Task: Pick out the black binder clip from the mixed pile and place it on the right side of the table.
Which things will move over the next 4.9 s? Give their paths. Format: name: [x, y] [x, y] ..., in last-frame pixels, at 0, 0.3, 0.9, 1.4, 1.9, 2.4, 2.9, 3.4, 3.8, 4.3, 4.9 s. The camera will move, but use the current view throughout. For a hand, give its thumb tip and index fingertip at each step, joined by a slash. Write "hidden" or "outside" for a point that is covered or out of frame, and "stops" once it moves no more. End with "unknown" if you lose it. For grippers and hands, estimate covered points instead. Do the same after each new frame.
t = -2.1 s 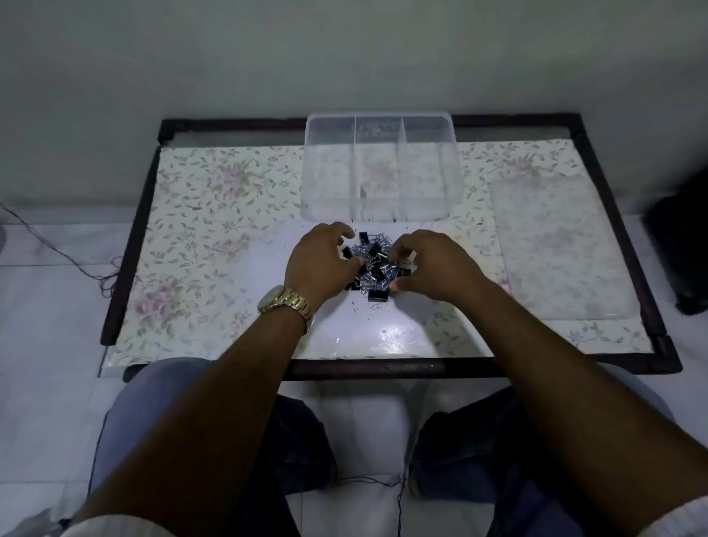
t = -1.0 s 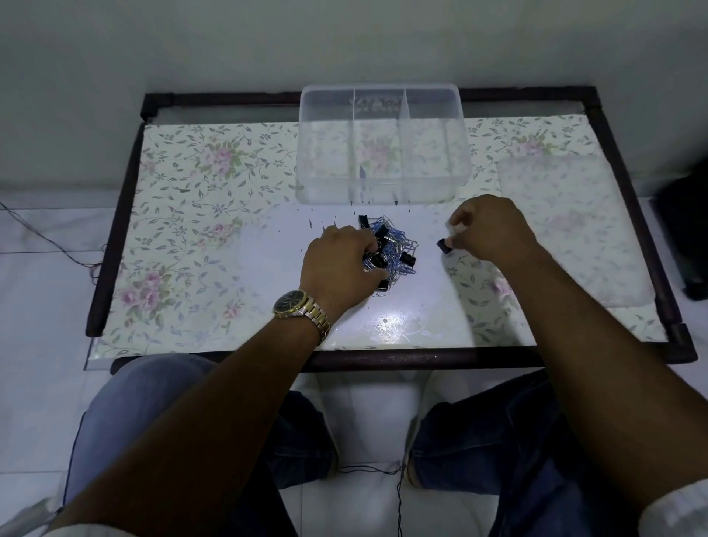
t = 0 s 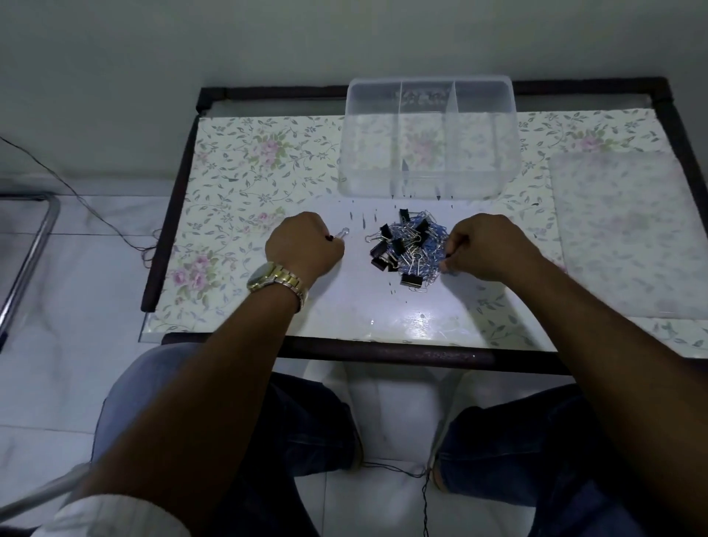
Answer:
black binder clip: [448, 257] [473, 233] hidden hidden hidden hidden hidden hidden hidden hidden hidden
black binder clip: [412, 280] [412, 280] [412, 280] [412, 280] [415, 275] [450, 234] [485, 238] hidden hidden hidden hidden
black binder clip: [378, 249] [378, 249] [381, 248] [341, 237] hidden hidden hidden hidden hidden hidden hidden
black binder clip: [379, 264] [379, 264] [379, 264] [379, 264] [377, 266] [380, 265] [345, 241] hidden hidden hidden hidden
black binder clip: hidden hidden [393, 266] [393, 266] [393, 266] [393, 266] [393, 266] [393, 267] [395, 266] [338, 235] [324, 227]
black binder clip: hidden hidden hidden hidden hidden [423, 239] [423, 239] [423, 239] [426, 240] [433, 243] [451, 232]
left hand: [339, 240]/[327, 240] [369, 240]/[361, 229] [373, 259]/[385, 242] [344, 244]/[325, 241] [384, 268]/[373, 254] [383, 272]/[381, 262] [340, 252]/[341, 241] [397, 269]/[394, 252] [395, 268]/[390, 257] [339, 242]/[326, 239] [322, 233]/[304, 238]
right hand: [442, 269]/[452, 256] [464, 246]/[473, 239] [460, 246]/[480, 232] [426, 266]/[436, 250] [412, 287]/[403, 265] [455, 244]/[453, 229] [484, 250]/[487, 235] [445, 249]/[446, 229] [429, 253]/[419, 231] [430, 255]/[428, 243] [443, 242]/[444, 230]

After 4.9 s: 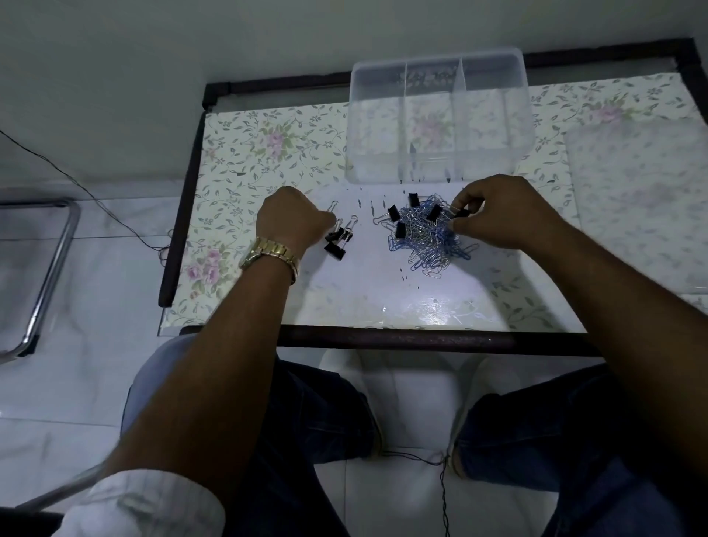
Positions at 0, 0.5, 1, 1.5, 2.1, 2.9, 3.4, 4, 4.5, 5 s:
black binder clip: [460, 214] [488, 216] [489, 218] hidden hidden hidden hidden hidden hidden hidden
black binder clip: [400, 230] [400, 230] [404, 228] [394, 212] hidden hidden hidden hidden hidden hidden
black binder clip: [394, 214] [394, 214] [394, 214] [394, 214] [394, 214] [398, 214] [369, 221] [337, 228] hidden hidden
black binder clip: [414, 200] [414, 200] [414, 200] [414, 200] [414, 200] [414, 200] [420, 199] [481, 208] [480, 209] [495, 204]
left hand: [329, 221]/[311, 228] [393, 232]/[389, 211] [394, 235]/[404, 221] [397, 223]/[397, 208] [326, 225]/[320, 218] [394, 220]/[401, 208] [387, 223]/[394, 218] [327, 224]/[337, 221] [357, 234]/[350, 212] [351, 253]/[351, 224]
right hand: [452, 225]/[453, 212] [499, 224]/[499, 209] [510, 223]/[519, 203] [437, 222]/[436, 195] [445, 217]/[444, 208] [431, 201]/[417, 187] [425, 207]/[407, 192] [497, 188]/[489, 180] [481, 209]/[477, 194] [489, 217]/[483, 203]

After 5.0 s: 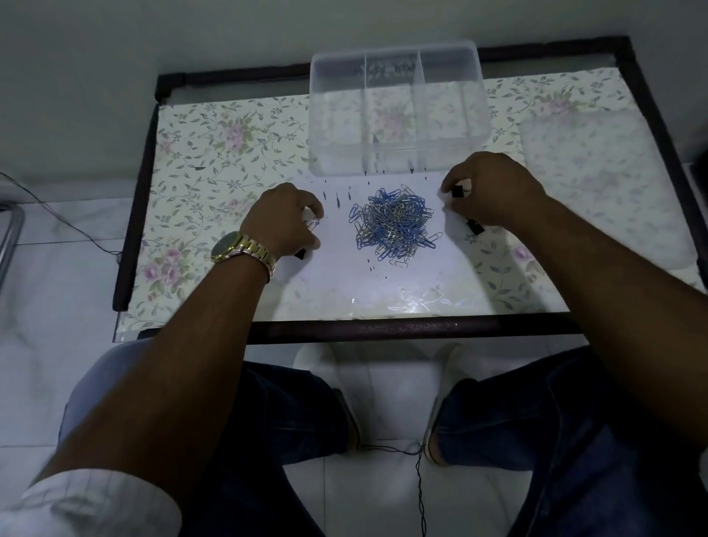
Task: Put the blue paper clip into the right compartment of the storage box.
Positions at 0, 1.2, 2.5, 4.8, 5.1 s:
bunch of blue paper clips: [393, 221] [390, 230] [392, 223] [448, 125] [448, 125]
left hand: [318, 245]/[318, 216] [385, 267]/[373, 218] [382, 238]/[375, 226] [423, 110]/[433, 100] [390, 196]/[385, 180]
right hand: [452, 205]/[446, 191] [395, 280]/[392, 215] [402, 243]/[401, 216] [480, 90]/[472, 90] [415, 204]/[420, 180]

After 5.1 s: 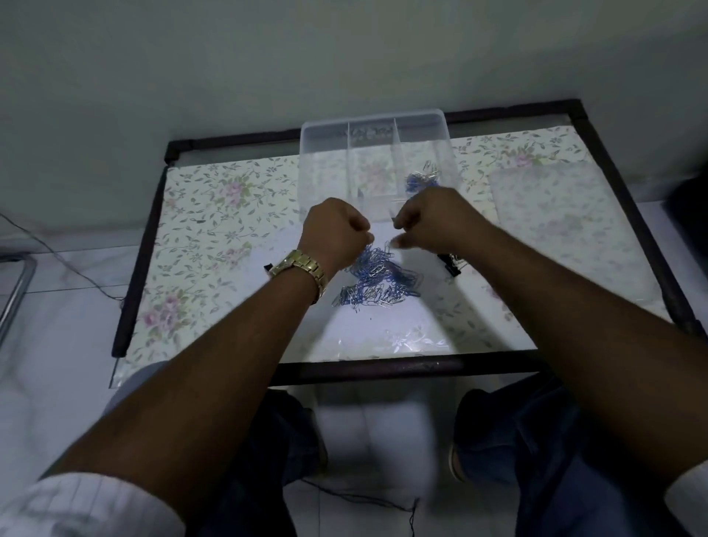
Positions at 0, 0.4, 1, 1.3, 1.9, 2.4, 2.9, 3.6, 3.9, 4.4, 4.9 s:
bunch of blue paper clips: [378, 275] [371, 267] [368, 261] [368, 262] [371, 258] [373, 256] [375, 248] [410, 210] [441, 164] [459, 146] [435, 164]
bunch of blue paper clips: hidden hidden hidden hidden hidden hidden [361, 247] [368, 223] [394, 192] [437, 119] [427, 165]
left hand: [370, 245]/[365, 230] [362, 307]/[355, 240] [367, 277]/[365, 262] [365, 274]/[364, 263] [361, 271]/[364, 265] [369, 273]/[366, 265] [362, 261]/[359, 256] [369, 231]/[366, 226] [394, 199]/[391, 193] [438, 127]/[428, 120] [425, 173]/[411, 165]
right hand: [393, 252]/[397, 230] [375, 301]/[377, 244] [379, 271]/[374, 263] [382, 274]/[378, 266] [376, 275]/[378, 262] [380, 271]/[380, 263] [385, 261]/[385, 253] [406, 222]/[408, 211] [431, 183]/[440, 171] [447, 162]/[464, 156] [442, 169]/[443, 166]

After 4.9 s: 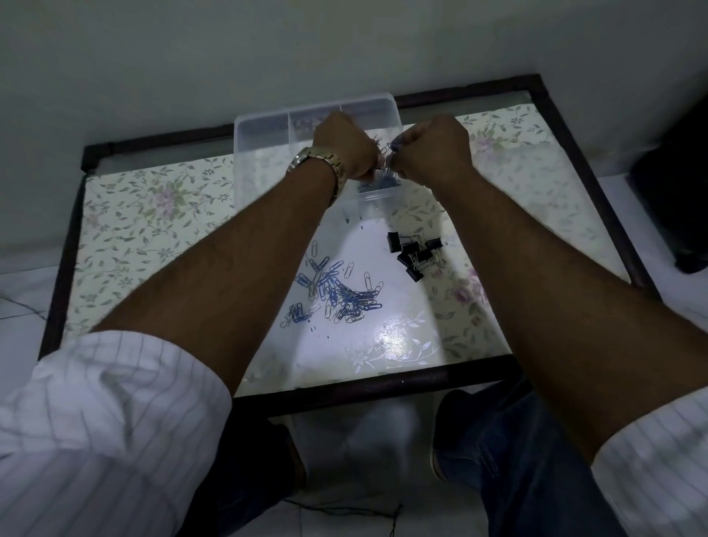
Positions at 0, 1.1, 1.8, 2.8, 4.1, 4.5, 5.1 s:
bunch of blue paper clips: [386, 157] hidden [368, 180] stops
bunch of blue paper clips: [341, 293] [341, 293] [324, 290] [330, 287] [330, 290] [330, 295] [324, 264]
left hand: [377, 168]/[361, 159] [337, 196]/[339, 184] [306, 317]/[300, 283] [307, 308]/[301, 271] [320, 299]/[316, 294] [318, 305]/[316, 301] [305, 283]/[296, 277]
right hand: [393, 163]/[395, 159] [358, 197]/[353, 193] [340, 315]/[350, 293] [379, 317]/[370, 259] [334, 299]/[331, 293] [338, 300]/[335, 293] [343, 271]/[345, 262]

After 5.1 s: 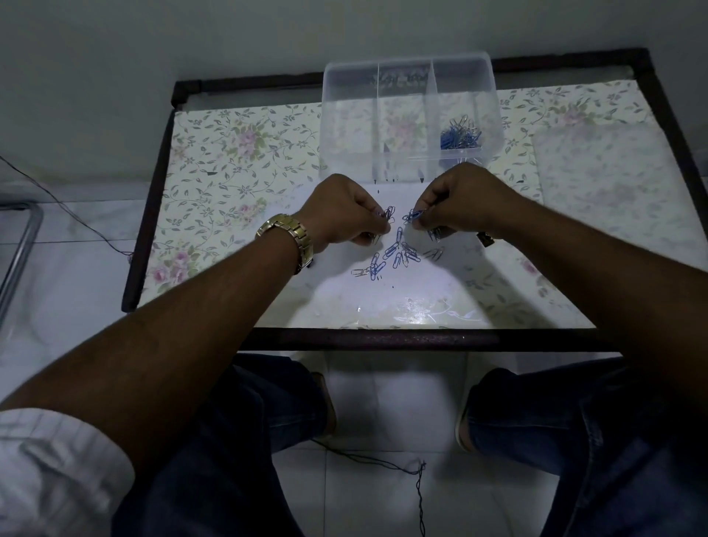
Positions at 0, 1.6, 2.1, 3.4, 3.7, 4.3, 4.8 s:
bunch of blue paper clips: [400, 216] [461, 137] stops
bunch of blue paper clips: [394, 256] [394, 256] [394, 256] [395, 251] [394, 252] [410, 228] [412, 256]
left hand: [384, 230]/[375, 224] [447, 121]/[458, 111] [377, 265]/[364, 238] [387, 251]/[389, 250] [384, 252]/[382, 252] [372, 230]/[370, 237] [378, 247]/[373, 251]
right hand: [420, 225]/[422, 216] [484, 105]/[481, 106] [430, 263]/[438, 239] [404, 254]/[401, 251] [406, 254]/[404, 255] [419, 236]/[416, 232] [420, 266]/[419, 248]

